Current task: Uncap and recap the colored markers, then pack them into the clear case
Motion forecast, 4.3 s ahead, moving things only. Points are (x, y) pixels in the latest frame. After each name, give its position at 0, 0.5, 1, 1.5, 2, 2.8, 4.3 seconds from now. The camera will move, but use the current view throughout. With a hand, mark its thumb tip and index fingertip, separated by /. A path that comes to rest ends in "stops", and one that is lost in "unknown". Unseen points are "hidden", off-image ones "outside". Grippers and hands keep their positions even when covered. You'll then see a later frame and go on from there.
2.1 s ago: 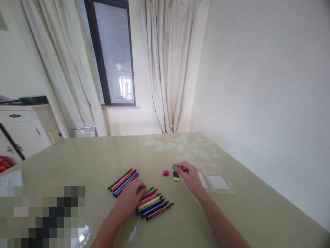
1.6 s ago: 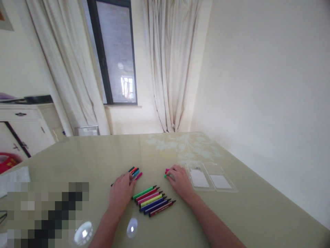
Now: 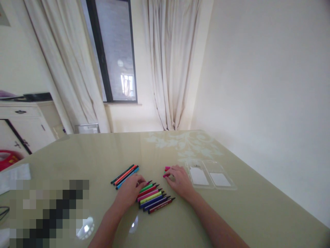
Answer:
light blue marker: (128, 178) (130, 177) (152, 178) (139, 178) (139, 184) stops
light blue cap: (137, 169) (136, 171) (160, 175) (179, 160) (171, 168) (166, 174) (166, 174)
black marker: (127, 176) (127, 176) (127, 176) (127, 176) (127, 176) (131, 176) (137, 179)
black cap: (137, 167) (137, 167) (137, 167) (137, 167) (137, 167) (138, 168) (179, 162)
left hand: (146, 182)/(145, 185) (130, 176)/(130, 177) (151, 177)/(152, 180) (139, 176)/(140, 179) (142, 181)/(142, 182) (129, 176)/(128, 178) (138, 178)/(139, 179)
right hand: (166, 177)/(165, 176) (167, 173)/(167, 174) (159, 177)/(157, 174) (181, 163)/(180, 159) (172, 169)/(172, 167) (168, 174)/(166, 175) (180, 162)/(179, 161)

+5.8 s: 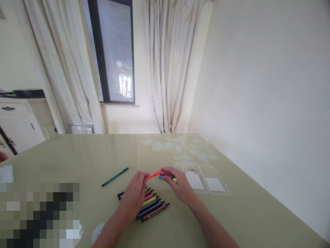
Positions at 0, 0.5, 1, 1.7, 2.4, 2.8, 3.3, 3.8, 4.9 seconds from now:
orange marker: (152, 176) (142, 180) (127, 188) (126, 189) (126, 189) (126, 189) (126, 189) hidden (125, 190)
orange cap: (160, 172) (168, 170) (174, 166) (174, 178) (173, 182) stops
dark green marker: (115, 177) (115, 177) (115, 177) (124, 171) (142, 172) (150, 182) (124, 183) (127, 184) (124, 187)
dark green cap: (126, 169) (126, 169) (126, 169) (133, 164) (152, 169) (162, 179) (169, 170) (167, 175) (162, 180)
left hand: (146, 178)/(150, 179) (145, 177)/(147, 180) (133, 180)/(132, 186) (119, 173)/(121, 173) (137, 174)/(139, 173) (149, 183)/(146, 187) (127, 180)/(123, 185) (133, 181)/(127, 185) (163, 203)/(148, 180)
right hand: (164, 174)/(162, 169) (169, 170)/(167, 169) (174, 168)/(174, 166) (175, 178)/(177, 178) (170, 181)/(169, 177) (163, 176)/(161, 175) (169, 172)/(167, 168) (166, 176)/(164, 175) (193, 170)/(193, 169)

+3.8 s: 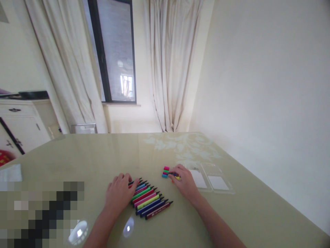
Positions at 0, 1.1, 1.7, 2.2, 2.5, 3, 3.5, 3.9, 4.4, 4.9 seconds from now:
clear plastic case: (209, 178) (209, 178) (207, 179) (206, 179) (202, 179) (197, 178) stops
dark green cap: (170, 174) (164, 179) stops
brown marker: (159, 210) (160, 208) (156, 201) hidden hidden hidden hidden hidden hidden hidden
neon yellow marker: (148, 203) (152, 200) (151, 195) stops
neon yellow cap: (177, 178) (177, 178) (177, 178) (177, 178) (177, 178) (172, 177) stops
bunch of red, pink, navy and purple markers: (150, 204) (151, 201) (149, 196) (149, 196) (149, 196) (149, 196) (149, 196) (149, 196) (149, 196) (146, 191)
left hand: (136, 179)/(131, 183) (166, 201)/(150, 179) (163, 197)/(145, 178) (163, 196)/(145, 177) (163, 196)/(144, 176) (163, 196)/(144, 176) (162, 196)/(145, 177) (163, 196)/(145, 176) (163, 196)/(145, 176) (160, 191)/(143, 173)
right hand: (169, 175)/(167, 174) (196, 169)/(195, 168) (185, 174)/(188, 173) (184, 172)/(183, 173) (181, 172)/(180, 173) (177, 173)/(175, 173) (176, 173)/(174, 174) (175, 173)/(174, 174) (174, 173)/(173, 174) (180, 165)/(179, 166)

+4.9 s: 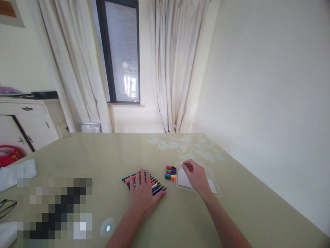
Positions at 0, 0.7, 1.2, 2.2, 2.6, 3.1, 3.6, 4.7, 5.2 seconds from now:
left hand: (163, 190)/(147, 171) (154, 178)/(153, 187) (160, 190)/(154, 195) (160, 195)/(155, 194) (160, 195)/(156, 194) (161, 195)/(156, 194) (158, 194)/(152, 192) (158, 193)/(152, 194) (158, 194)/(153, 195)
right hand: (183, 165)/(182, 166) (185, 170)/(190, 180) (195, 172)/(195, 172) (183, 173)/(184, 166) (172, 183)/(172, 168) (172, 181)/(172, 168) (197, 171)/(199, 167) (199, 175)/(198, 171) (200, 175)/(199, 171)

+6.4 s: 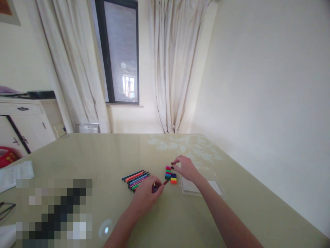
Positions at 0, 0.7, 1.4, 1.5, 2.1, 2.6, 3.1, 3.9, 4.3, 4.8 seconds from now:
orange marker: (135, 177) (135, 177) (135, 177) (135, 177) (135, 177) (134, 176) (137, 172) (161, 182) (163, 186) (167, 202)
orange cap: (174, 183) (174, 183) (174, 183) (174, 183) (173, 183) (173, 186) (175, 173) (171, 178) (173, 183) (179, 199)
brown marker: (159, 187) (162, 178) (166, 190) (170, 199) (172, 205) stops
brown cap: (173, 163) (173, 174) (177, 186) (181, 190) (184, 200) stops
left hand: (163, 186)/(161, 189) (162, 179)/(164, 179) (164, 181)/(165, 186) (157, 177)/(157, 180) (137, 176)/(138, 179) (131, 175)/(132, 177) (138, 172)/(140, 172) (161, 180)/(164, 180) (160, 178)/(161, 179) (132, 172)/(133, 172)
right hand: (174, 166)/(173, 166) (174, 175)/(172, 173) (174, 189)/(173, 187) (178, 195)/(177, 191) (174, 181)/(173, 182) (172, 185)/(172, 185) (174, 173)/(173, 173) (172, 177)/(170, 176) (173, 182)/(172, 183) (173, 180)/(171, 179)

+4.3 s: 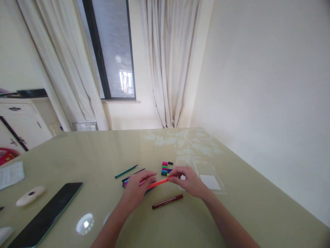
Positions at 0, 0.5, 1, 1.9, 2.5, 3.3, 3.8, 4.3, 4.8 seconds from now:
orange marker: (158, 183) (162, 199) stops
orange cap: (169, 179) (175, 195) stops
dark green marker: (126, 172) (128, 171) (128, 170) (157, 176) (161, 182) (163, 192) stops
dark green cap: (164, 174) (164, 174) (164, 175) (167, 172) (170, 175) (175, 190) stops
neon yellow marker: (142, 186) (142, 186) (142, 186) hidden hidden (144, 185) (146, 183) (154, 180) (157, 179)
left hand: (154, 175)/(157, 176) (127, 169)/(129, 169) (124, 170)/(126, 170) (155, 177)/(158, 176) (160, 183)/(163, 182) (143, 179)/(145, 182) (144, 182)/(146, 184) (152, 179)/(153, 183) (157, 178)/(159, 182)
right hand: (168, 179)/(168, 179) (170, 175)/(167, 174) (168, 177)/(166, 175) (171, 170)/(168, 169) (171, 171)/(170, 173) (172, 176)/(171, 176) (171, 179)/(170, 178) (168, 172)/(168, 173) (167, 176)/(166, 176)

